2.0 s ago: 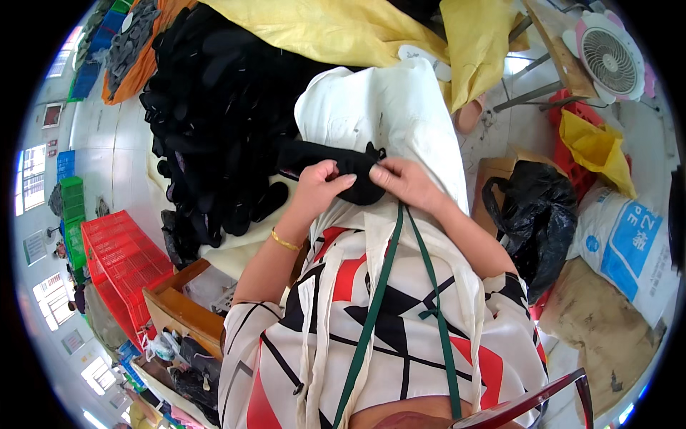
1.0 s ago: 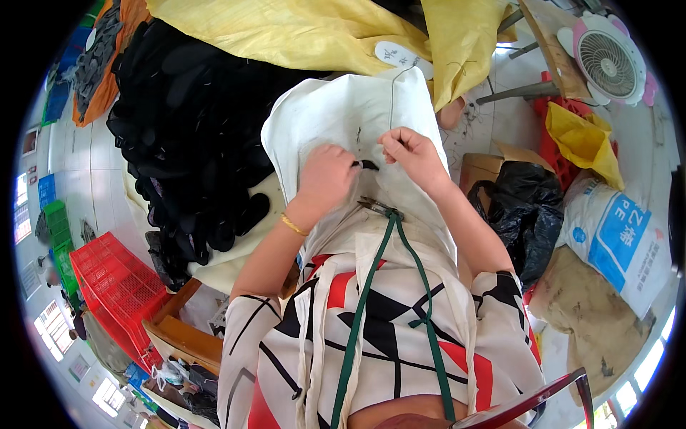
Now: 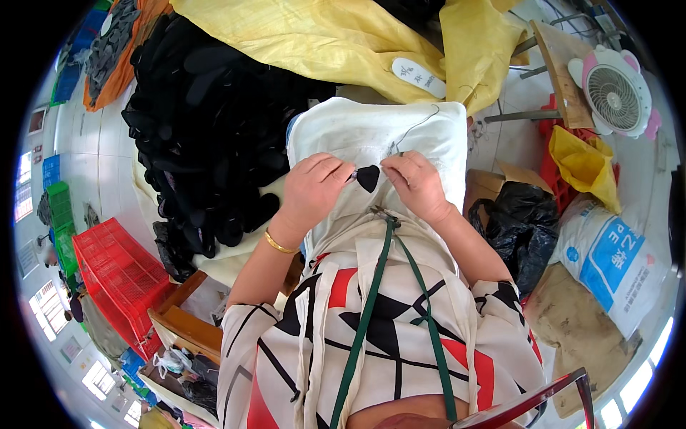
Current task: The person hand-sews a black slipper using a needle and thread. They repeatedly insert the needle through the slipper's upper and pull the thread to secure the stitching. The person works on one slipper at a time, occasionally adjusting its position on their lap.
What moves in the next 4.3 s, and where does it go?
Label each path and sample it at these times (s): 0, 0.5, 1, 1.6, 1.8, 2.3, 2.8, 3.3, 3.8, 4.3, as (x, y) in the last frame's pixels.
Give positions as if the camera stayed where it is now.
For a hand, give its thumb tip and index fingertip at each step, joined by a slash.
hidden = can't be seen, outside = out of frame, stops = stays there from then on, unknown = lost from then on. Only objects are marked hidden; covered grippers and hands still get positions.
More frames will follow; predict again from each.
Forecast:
small black bow: (360, 176) (363, 175) (363, 185) (365, 190) (365, 192) (367, 204) (365, 201) (352, 199) (346, 187) (351, 171)
sewing needle with black thread: (397, 149) (383, 160) (383, 179) (372, 190) (371, 191) (371, 200) (369, 196) (363, 197) (468, 122) (366, 158)
left hand: (348, 180)/(350, 168) (352, 182)/(357, 169) (355, 190)/(356, 177) (356, 197)/(360, 183) (358, 198)/(360, 185) (362, 209)/(364, 197) (362, 206)/(362, 197) (361, 203)/(359, 196) (346, 191)/(343, 187) (325, 168)/(332, 167)
right hand: (387, 172)/(386, 164) (372, 173)/(375, 171) (389, 180)/(385, 178) (383, 193)/(377, 189) (381, 193)/(374, 191) (377, 203)/(376, 206) (377, 194)/(376, 189) (362, 208)/(367, 202) (471, 123)/(466, 129) (368, 163)/(366, 169)

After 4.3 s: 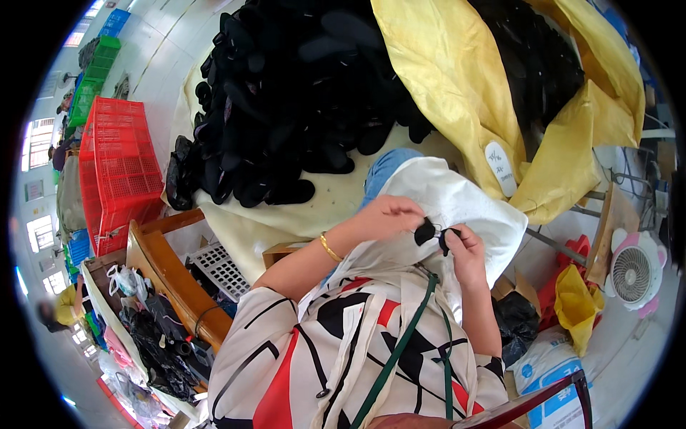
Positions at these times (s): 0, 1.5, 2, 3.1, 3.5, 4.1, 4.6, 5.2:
black slipper: hidden (373, 219) (405, 217) (405, 216) (409, 218) (408, 219) (405, 222) (430, 203)
small black bow: (436, 235) (439, 226) (402, 228) hidden hidden hidden hidden (429, 233)
sewing needle with black thread: (449, 228) hidden hidden (423, 229) (422, 232) (416, 231) (414, 221) (465, 241)
left hand: (415, 217)/(419, 218) (370, 234)/(370, 225) (418, 233)/(415, 219) (412, 224)/(412, 214) (415, 227)/(416, 221) (411, 224)/(413, 222) (416, 228)/(420, 227) (431, 245)/(424, 236)
right hand: (449, 233)/(444, 237) (448, 228)/(440, 230) (409, 245)/(412, 237) (429, 241)/(427, 235) (427, 240)/(424, 235) (421, 241)/(420, 234) (419, 232)/(423, 224) (475, 238)/(468, 240)

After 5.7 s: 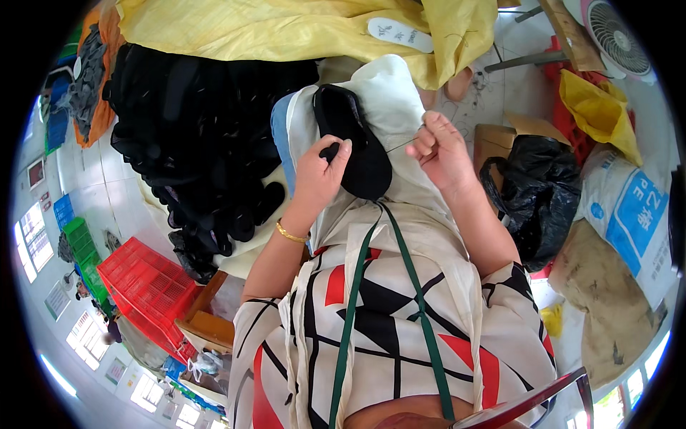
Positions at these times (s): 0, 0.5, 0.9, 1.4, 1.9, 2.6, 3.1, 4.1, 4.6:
small black bow: (330, 152) (342, 160) (337, 167) (336, 183) (344, 182) (346, 183) (359, 173) (361, 173) (355, 182)
sewing needle with black thread: (422, 123) (487, 105) (450, 103) (402, 143) (354, 178) (353, 177) (366, 177) (366, 176) (371, 167)
left hand: (348, 146)/(342, 155) (358, 169)/(350, 165) (352, 171)/(347, 167) (343, 175)/(342, 173) (337, 172)/(344, 175) (338, 172)/(345, 171) (353, 180)/(352, 177) (355, 179)/(355, 175) (361, 187)/(360, 185)
right hand: (432, 116)/(428, 121) (487, 109)/(484, 114) (451, 108)/(450, 113) (407, 144)/(403, 142) (367, 184)/(362, 178) (366, 182)/(362, 178) (369, 181)/(368, 186) (365, 184)/(367, 180) (354, 181)/(354, 172)

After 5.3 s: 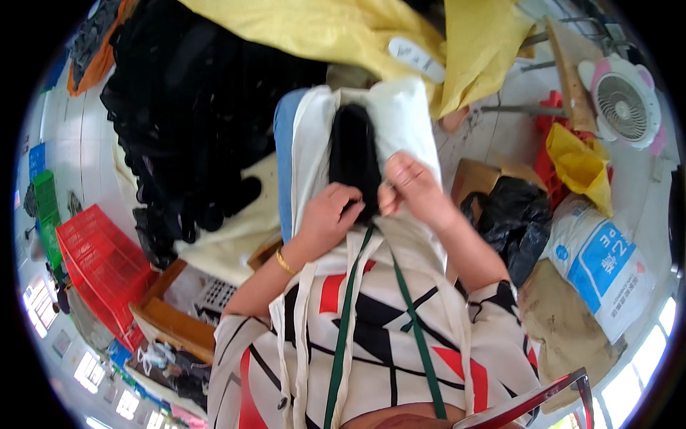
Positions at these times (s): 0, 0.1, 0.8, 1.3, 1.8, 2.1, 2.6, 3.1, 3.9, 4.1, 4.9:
sewing needle with black thread: (394, 166) (422, 170) (385, 169) (413, 144) (359, 191) (359, 191) (358, 192) (341, 191) (420, 99) (389, 124) (357, 195)
left hand: (360, 206)/(358, 198) (357, 209)/(355, 202) (354, 211)/(355, 199) (352, 205)/(356, 195) (347, 214)/(356, 200) (347, 215)/(356, 200) (350, 209)/(354, 200) (346, 212)/(353, 199) (348, 203)/(352, 195) (349, 199)/(352, 194) (347, 202)/(344, 194)
right hand: (390, 164)/(387, 179) (428, 154)/(423, 169) (393, 168)/(389, 167) (424, 145)/(415, 140) (375, 192)/(370, 190) (375, 192)/(369, 190) (370, 192)/(366, 189) (352, 188)/(353, 184) (434, 92)/(420, 91) (394, 130)/(386, 128) (372, 201)/(368, 195)

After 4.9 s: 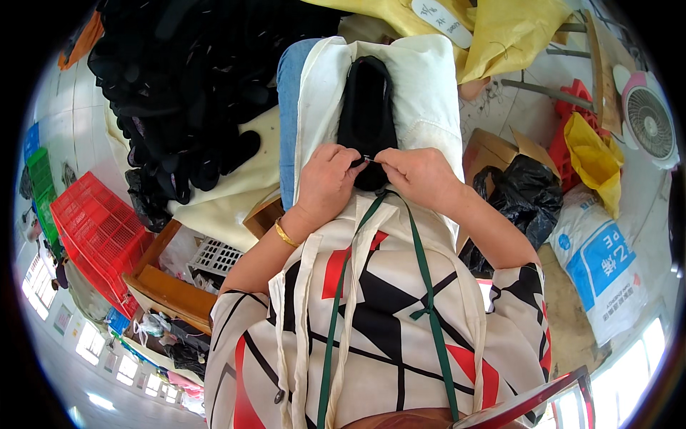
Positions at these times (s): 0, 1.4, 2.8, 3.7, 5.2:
black slipper: (368, 120) (366, 112) (365, 144) (368, 122) (329, 124)
small black bow: (367, 160) (364, 164) (364, 163) (367, 154) (318, 106)
sewing needle with black thread: (371, 160) (355, 148) (332, 56) (441, 15) (334, 86)
left hand: (359, 167)/(357, 157) (353, 174)/(362, 162) (359, 168)/(359, 158) (367, 178)/(348, 170) (316, 120)/(303, 112)
right hand: (388, 168)/(383, 161) (367, 146)/(367, 142) (341, 55)/(332, 64) (454, 35)/(430, 31) (333, 113)/(333, 96)

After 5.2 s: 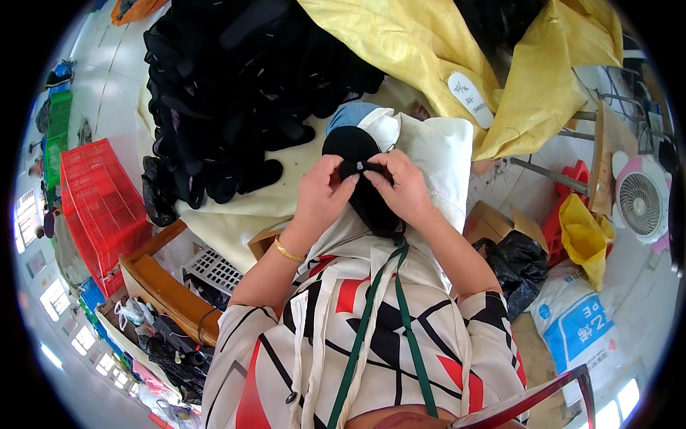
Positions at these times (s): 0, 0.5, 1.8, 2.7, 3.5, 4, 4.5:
small black bow: (360, 167) (359, 171) (350, 165) hidden (347, 174) stops
sewing needle with black thread: (377, 153) (374, 149) (402, 136) hidden (359, 176) (355, 174) (353, 171)
left hand: (355, 178)/(346, 168) (355, 180)/(350, 173) (340, 156)/(335, 166) (367, 166)/(336, 164) (343, 168)/(340, 170) stops
right hand: (370, 176)/(374, 163) (369, 178)/(368, 165) (413, 132)/(417, 156) (341, 243)/(344, 239) (367, 184)/(368, 181) (364, 181)/(364, 177) (364, 177)/(365, 175)

